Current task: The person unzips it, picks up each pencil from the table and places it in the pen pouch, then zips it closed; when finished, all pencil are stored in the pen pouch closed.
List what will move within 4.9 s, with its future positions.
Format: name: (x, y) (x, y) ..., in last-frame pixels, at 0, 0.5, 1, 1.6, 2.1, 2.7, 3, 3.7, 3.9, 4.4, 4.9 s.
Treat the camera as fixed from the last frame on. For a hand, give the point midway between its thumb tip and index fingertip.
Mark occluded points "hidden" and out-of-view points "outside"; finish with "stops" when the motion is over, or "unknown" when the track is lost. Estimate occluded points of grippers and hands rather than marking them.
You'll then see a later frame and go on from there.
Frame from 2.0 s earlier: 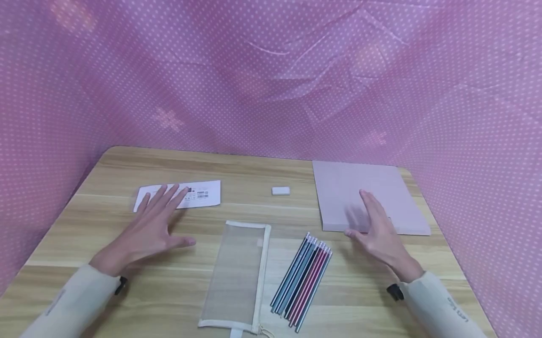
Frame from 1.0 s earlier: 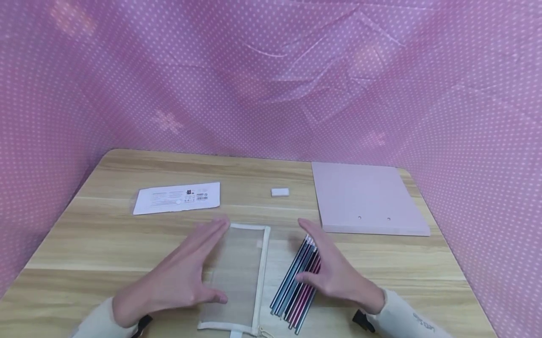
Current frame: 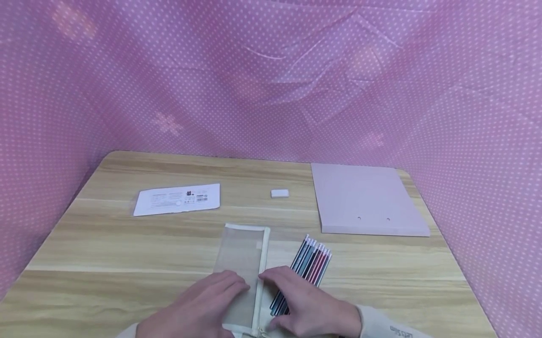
translucent mesh zipper pen pouch: (237, 279) (238, 278) (240, 274) (250, 254) (253, 243) (256, 231) (259, 227) (260, 227) (260, 226) (261, 230) (262, 233)
left hand: (241, 310) (235, 315) (234, 323) (235, 296) (249, 275) (263, 256) (262, 251) (260, 252) (258, 253) (255, 258) (254, 264)
right hand: (260, 300) (257, 309) (258, 313) (260, 293) (264, 271) (266, 250) (267, 241) (270, 239) (272, 235) (281, 219) (288, 211)

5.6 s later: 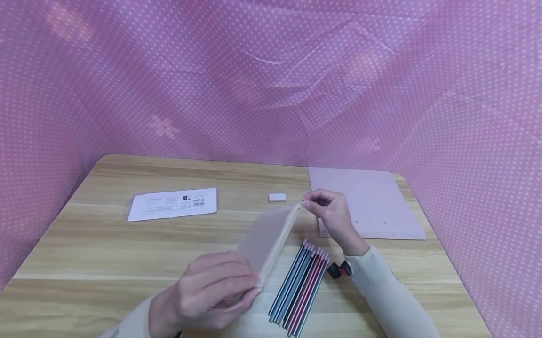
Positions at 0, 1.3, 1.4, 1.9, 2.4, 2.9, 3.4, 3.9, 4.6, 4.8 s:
translucent mesh zipper pen pouch: (263, 247) (260, 241) (259, 242) (256, 251) (255, 251) (246, 245) (244, 246) (241, 249) (236, 248) (236, 248)
left hand: (255, 288) (264, 280) (267, 284) (265, 244) (256, 242) (234, 225) stops
right hand: (300, 202) (278, 221) (277, 223) (266, 240) (263, 241) (267, 238) (265, 241) (269, 238) (286, 259) (285, 265)

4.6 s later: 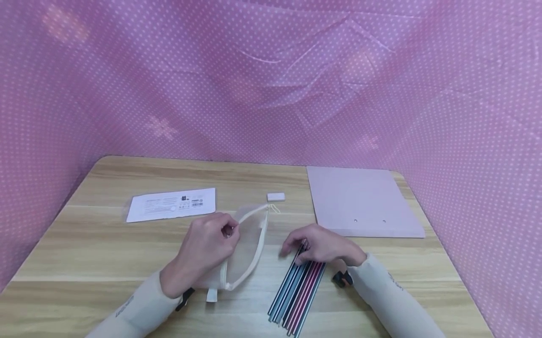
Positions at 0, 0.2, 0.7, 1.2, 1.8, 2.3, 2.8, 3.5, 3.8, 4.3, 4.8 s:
dark striped pencil: (286, 276) (286, 276) (286, 276) (288, 273) (290, 257) (287, 247) (280, 253) (260, 241) (257, 242) (250, 241) hidden
left hand: (233, 228) (234, 228) (234, 228) (234, 229) (234, 229) (232, 227) (234, 228) (246, 233) (249, 235) (246, 233) (242, 230)
right hand: (285, 258) (284, 265) (284, 271) (286, 271) (281, 260) (280, 245) (272, 247) (255, 234) (253, 233) stops

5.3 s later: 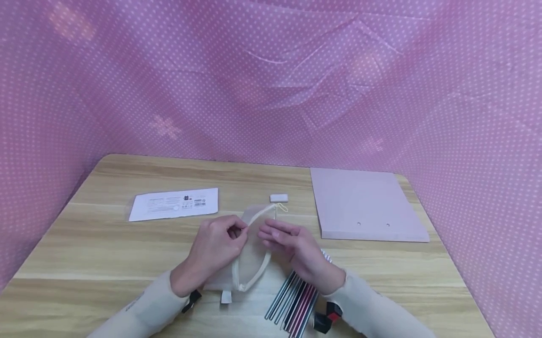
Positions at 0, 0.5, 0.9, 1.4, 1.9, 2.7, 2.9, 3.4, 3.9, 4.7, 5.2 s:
teal pencil: (286, 281) (286, 281) (286, 281) (286, 281) (286, 281) (290, 282) (291, 281) (292, 276) (297, 267) (290, 243) (290, 248)
right hand: (264, 227) (291, 218) (287, 242) (287, 268) (289, 270) (289, 274) (289, 274) (288, 273) (289, 267) (287, 245) (281, 244)

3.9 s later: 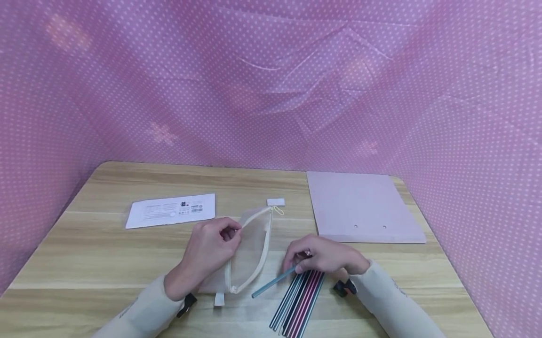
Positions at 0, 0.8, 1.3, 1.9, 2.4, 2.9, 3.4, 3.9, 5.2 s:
teal pencil: (293, 269) (286, 246) (286, 251) (271, 247) (257, 247) (252, 248) hidden hidden hidden
right hand: (286, 270) (284, 248) (277, 247) (265, 241) (252, 240) (249, 240) (250, 242) (254, 236) (290, 235)

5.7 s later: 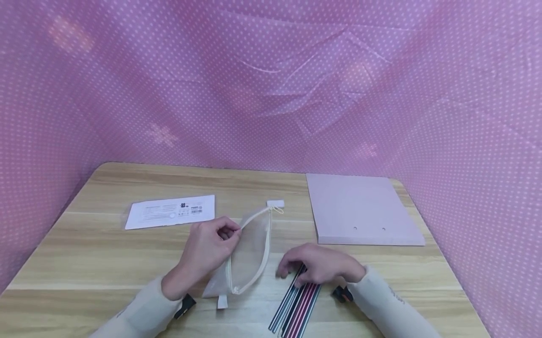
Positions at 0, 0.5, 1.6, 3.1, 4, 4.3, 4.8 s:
dark striped pencil: (289, 290) (290, 289) (291, 282) (278, 251) (254, 247) (254, 247) (248, 250)
right hand: (283, 280) (291, 284) (287, 280) (270, 244) (251, 239) (249, 239) (245, 244)

